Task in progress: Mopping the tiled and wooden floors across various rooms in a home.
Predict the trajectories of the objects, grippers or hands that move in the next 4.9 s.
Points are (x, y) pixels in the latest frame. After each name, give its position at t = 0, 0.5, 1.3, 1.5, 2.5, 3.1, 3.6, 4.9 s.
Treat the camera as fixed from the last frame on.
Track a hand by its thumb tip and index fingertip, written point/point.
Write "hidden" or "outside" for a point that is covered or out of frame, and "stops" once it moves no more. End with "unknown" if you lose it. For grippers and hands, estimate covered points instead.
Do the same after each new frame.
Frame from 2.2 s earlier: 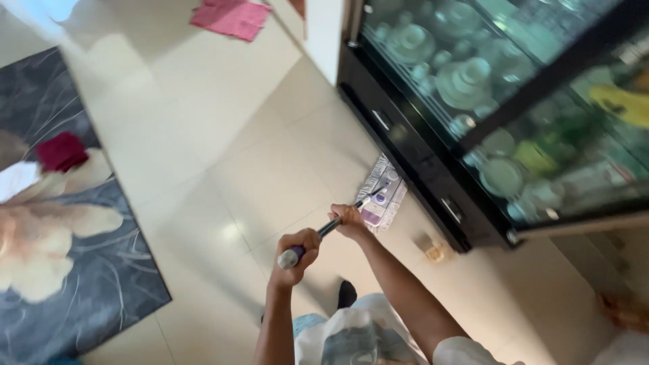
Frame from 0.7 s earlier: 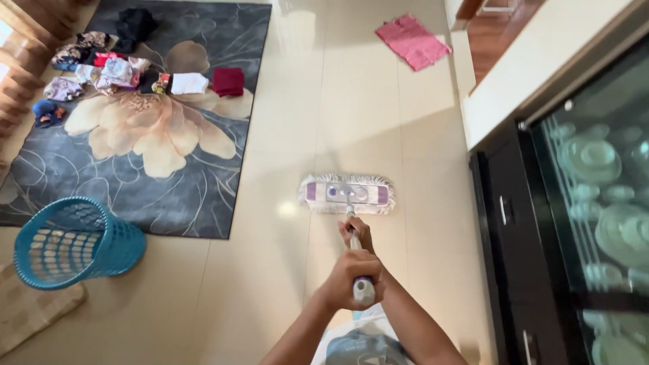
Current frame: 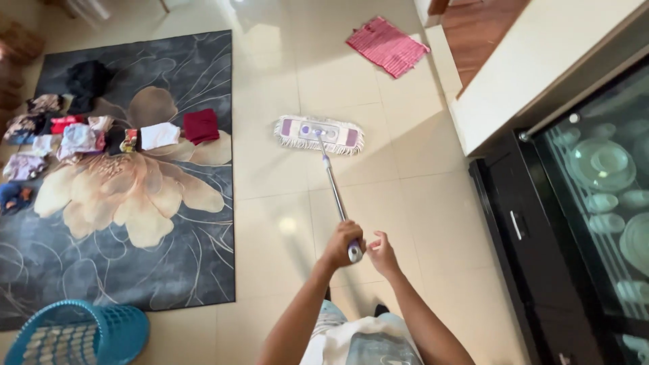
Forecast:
purple and white flat mop: (320, 136) (295, 138) (382, 240) (431, 259) (476, 117) (453, 34) (441, 26) outside
left hand: (363, 249)/(357, 246) (277, 162)/(272, 173) (308, 248)/(299, 237) (362, 229)/(349, 222) (476, 145)/(468, 152) (443, 55)/(441, 67) (463, 17)/(467, 33) outside
right hand: (366, 245)/(375, 232) (348, 236)/(348, 236) (353, 240)/(352, 242) (401, 247)/(402, 249) (424, 155)/(425, 157) (414, 96)/(413, 97) (400, 97)/(405, 101) (328, 14)/(330, 15)

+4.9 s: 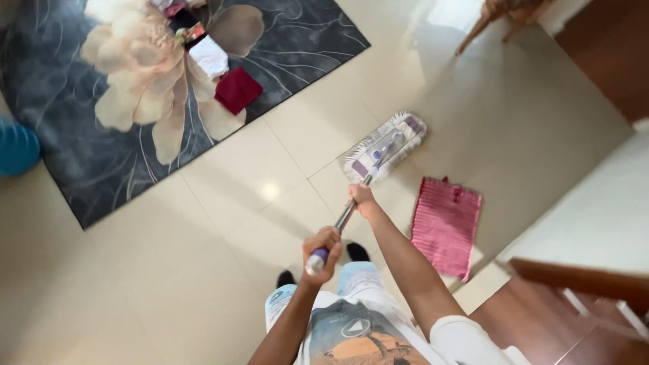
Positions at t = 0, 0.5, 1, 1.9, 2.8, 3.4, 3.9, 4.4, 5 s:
purple and white flat mop: (385, 149) (356, 178) outside outside (255, 192) (385, 102) (370, 120) (290, 180) outside
left hand: (340, 243)/(332, 255) (281, 292)/(289, 307) outside outside (214, 341)/(194, 341) (337, 181)/(335, 193) (299, 169)/(305, 186) (198, 317)/(221, 322) outside
right hand: (350, 189)/(351, 192) (312, 230)/(316, 230) outside (196, 357)/(197, 357) (257, 226)/(269, 215) (350, 149)/(355, 143) (320, 170)/(327, 164) (267, 245)/(271, 247) outside

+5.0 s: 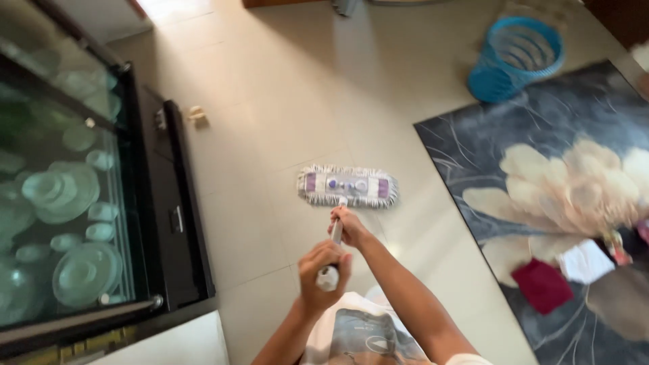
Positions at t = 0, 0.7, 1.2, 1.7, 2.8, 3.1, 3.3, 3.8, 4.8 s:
purple and white flat mop: (347, 187) (317, 47) outside outside outside outside outside outside outside
left hand: (347, 249)/(337, 263) (365, 76)/(355, 83) outside/(325, 0) outside outside outside outside outside outside
right hand: (333, 210)/(333, 210) (332, 108)/(334, 109) (316, 51)/(317, 52) outside outside outside outside outside outside

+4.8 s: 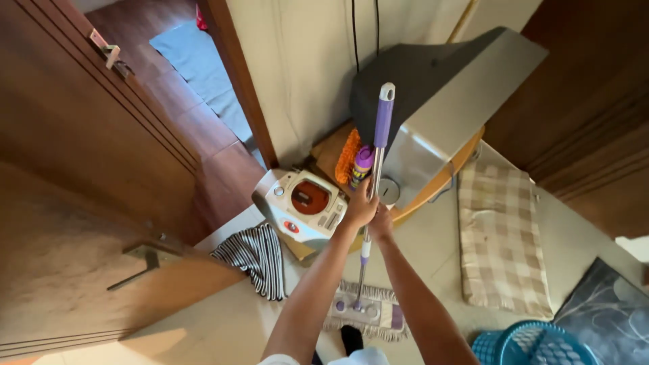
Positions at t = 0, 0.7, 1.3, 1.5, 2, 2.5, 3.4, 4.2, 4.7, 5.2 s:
purple and white flat mop: (363, 306) (361, 284) (359, 289) (361, 293) (374, 298) (374, 298) (374, 298) (374, 298) hidden hidden
black and white striped cloth mat: (256, 257) (256, 257) (256, 257) (256, 257) (256, 257) (256, 257) (259, 281) (264, 322) outside outside
left hand: (377, 195)/(372, 174) (374, 181)/(363, 159) (365, 196)/(352, 181) (337, 216)/(324, 208) (273, 281)/(266, 279) (266, 298)/(262, 295) (258, 281)/(264, 279) (219, 343)/(215, 337) outside outside
right hand: (364, 206)/(368, 201) (359, 182)/(363, 177) (354, 186)/(363, 179) (365, 200)/(379, 186) (303, 264)/(304, 262) (282, 292)/(293, 287) (263, 277)/(257, 283) (269, 338)/(267, 317) outside outside

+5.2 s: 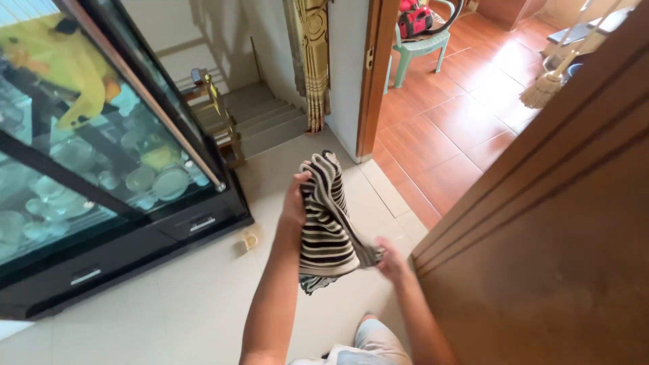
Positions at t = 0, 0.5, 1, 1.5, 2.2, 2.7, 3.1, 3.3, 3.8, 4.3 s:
black and white striped cloth mat: (327, 225) (410, 115) (464, 66) (510, 29) outside outside outside outside outside outside
left hand: (311, 179)/(318, 170) (346, 101)/(348, 103) (411, 79)/(413, 86) (459, 42)/(460, 43) outside outside outside outside outside outside
right hand: (380, 240)/(373, 238) (479, 81)/(486, 69) outside outside outside outside outside outside outside outside

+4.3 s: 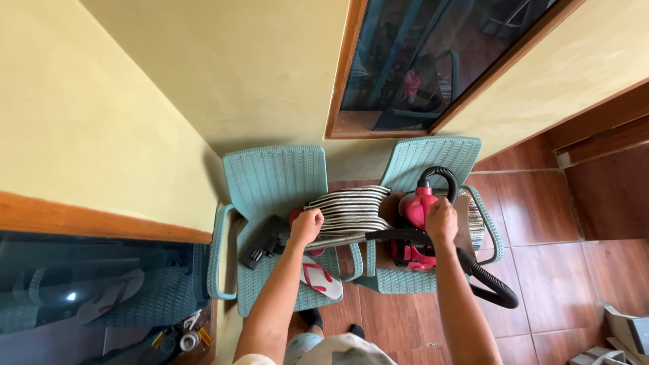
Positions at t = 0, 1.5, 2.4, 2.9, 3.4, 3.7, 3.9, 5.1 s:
left hand: (321, 219)/(320, 220) outside outside outside unknown
right hand: (436, 206)/(436, 207) outside outside unknown

